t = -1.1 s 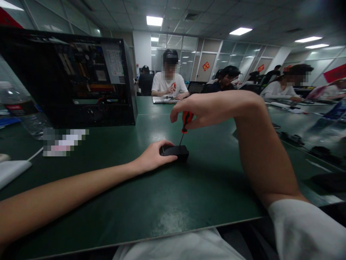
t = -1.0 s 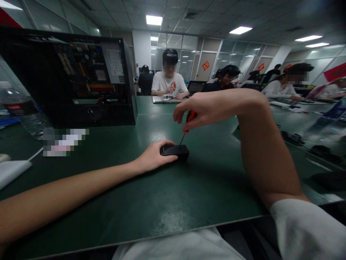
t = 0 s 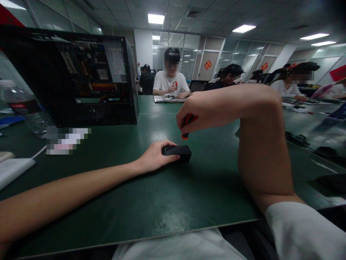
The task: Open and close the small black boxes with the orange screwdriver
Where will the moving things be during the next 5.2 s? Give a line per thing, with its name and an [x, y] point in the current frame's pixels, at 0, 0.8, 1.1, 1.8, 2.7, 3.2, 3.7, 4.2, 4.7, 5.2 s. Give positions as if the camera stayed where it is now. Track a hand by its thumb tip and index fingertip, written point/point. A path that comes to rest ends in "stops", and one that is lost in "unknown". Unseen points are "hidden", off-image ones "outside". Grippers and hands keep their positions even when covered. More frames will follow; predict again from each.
orange and black screwdriver: [185, 134] [179, 130] [178, 128] [183, 130] [183, 131] [203, 134] [209, 138] [207, 139] [202, 140] [203, 143]
left hand: [180, 157]/[178, 148] [179, 151]/[182, 149] [178, 150]/[181, 153] [179, 152]/[181, 156] [178, 153]/[181, 155] [181, 158]/[180, 146] [180, 157]/[179, 148] stops
right hand: [184, 131]/[184, 135] [173, 129]/[168, 128] [182, 128]/[170, 123] [172, 124]/[177, 121] [189, 127]/[186, 125] [208, 138]/[203, 134] [206, 142]/[211, 139] [203, 144]/[209, 140] [198, 145]/[203, 142] [198, 148]/[205, 145]

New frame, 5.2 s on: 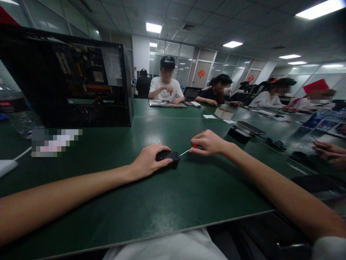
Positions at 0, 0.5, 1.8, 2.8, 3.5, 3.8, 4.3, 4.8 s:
orange and black screwdriver: [194, 147] [192, 149] hidden [181, 142] [177, 144] [182, 147] stops
small black box with green circuit board: [169, 161] [169, 161] [169, 160] [164, 159] [164, 159] [165, 159] [263, 142] hidden
flat black box lid: [168, 155] [168, 155] [168, 153] [156, 140] [152, 148] [152, 149] [157, 147] [166, 152]
left hand: [172, 160]/[172, 152] [172, 160]/[172, 152] [172, 159]/[170, 150] [158, 140]/[159, 141] [153, 152]/[154, 146] [151, 153]/[152, 147] [153, 147]/[153, 147] [161, 153]/[159, 152]
right hand: [189, 152]/[196, 149] [186, 154]/[193, 151] [180, 152]/[173, 149] [181, 146]/[177, 141] [176, 151]/[172, 146] [166, 167]/[159, 151] [255, 141]/[264, 138] [222, 131]/[218, 132]

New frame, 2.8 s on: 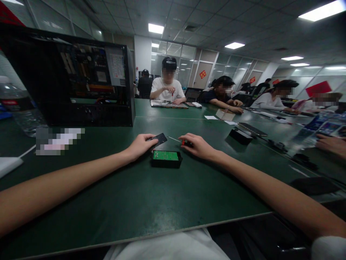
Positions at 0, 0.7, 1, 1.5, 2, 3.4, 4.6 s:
small black box with green circuit board: [166, 159] [166, 159] [166, 158] [265, 143] hidden [268, 152] [266, 153]
flat black box lid: [158, 140] [154, 147] [153, 149] [158, 147] [167, 151] [268, 144] [266, 146]
left hand: [160, 140]/[161, 140] [155, 152]/[156, 145] [153, 152]/[154, 147] [155, 147]/[155, 146] [163, 152]/[161, 151] [162, 153]/[165, 151] [161, 154]/[165, 157]
right hand: [183, 146]/[178, 141] [178, 151]/[173, 146] [168, 166]/[161, 151] [256, 143]/[266, 139] [224, 131]/[219, 133] [268, 146]/[270, 147] [266, 146]/[266, 146]

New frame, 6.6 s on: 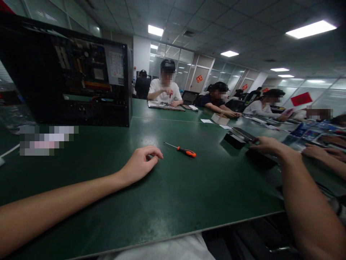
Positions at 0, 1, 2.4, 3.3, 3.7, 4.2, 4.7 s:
orange and black screwdriver: [181, 149] [181, 149] [177, 128] [176, 136] [177, 136] [175, 135] [170, 139]
small black box with green circuit board: [235, 141] [160, 160] [163, 165] stops
flat black box lid: [236, 136] [159, 156] [163, 159] stops
left hand: [159, 157]/[163, 161] [164, 161]/[165, 152] [166, 162]/[168, 155] [166, 162]/[166, 149] [165, 162]/[164, 151] [165, 162]/[162, 155] [165, 163]/[162, 156]
right hand: [250, 145]/[252, 146] [166, 171]/[168, 163] [173, 120]/[175, 118] [172, 129]/[166, 125] [172, 131]/[171, 128] [174, 135]/[166, 123] [171, 138]/[158, 124]

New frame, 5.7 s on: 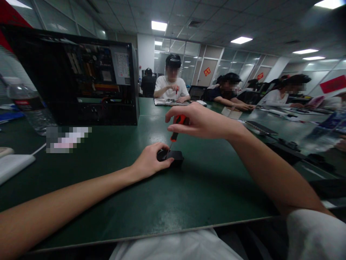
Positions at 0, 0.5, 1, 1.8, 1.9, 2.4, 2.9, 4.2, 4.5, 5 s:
orange and black screwdriver: [175, 136] [174, 138] [178, 139] [203, 144] [205, 142] [205, 143] [200, 145] [186, 152] stops
right hand: [171, 132]/[167, 125] [174, 137]/[164, 132] [180, 140]/[173, 142] [207, 145]/[204, 140] [208, 145]/[205, 140] [207, 145]/[205, 141] [201, 148]/[197, 146] [187, 156]/[182, 152] [190, 154]/[184, 150] [189, 156]/[184, 153]

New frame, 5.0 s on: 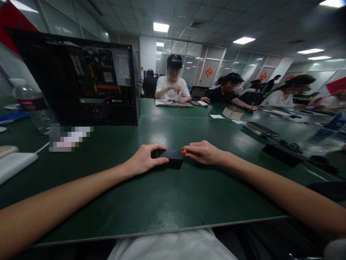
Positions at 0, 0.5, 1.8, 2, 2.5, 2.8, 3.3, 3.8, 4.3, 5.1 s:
small black box with green circuit board: [170, 160] [171, 160] [172, 162] [172, 162] [171, 161] [171, 162] [165, 160] [165, 160] [187, 130] [247, 139]
flat black box lid: [169, 154] [170, 154] [171, 156] [170, 156] [170, 156] [170, 156] [164, 141] [152, 141] [149, 139] [167, 151]
left hand: [170, 160]/[168, 152] [169, 160]/[168, 152] [171, 162]/[170, 153] [171, 162]/[169, 153] [170, 163]/[169, 153] [170, 163]/[170, 153] [164, 143]/[165, 147] [154, 138]/[153, 140] [150, 137]/[150, 137] [164, 153]/[162, 153]
right hand: [188, 156]/[184, 153] [191, 154]/[187, 150] [193, 150]/[188, 147] [193, 151]/[188, 147] [185, 154]/[179, 148] [184, 155]/[177, 151] [188, 151]/[186, 147] [181, 156]/[177, 148] [192, 135]/[189, 122] [227, 120]/[226, 119]

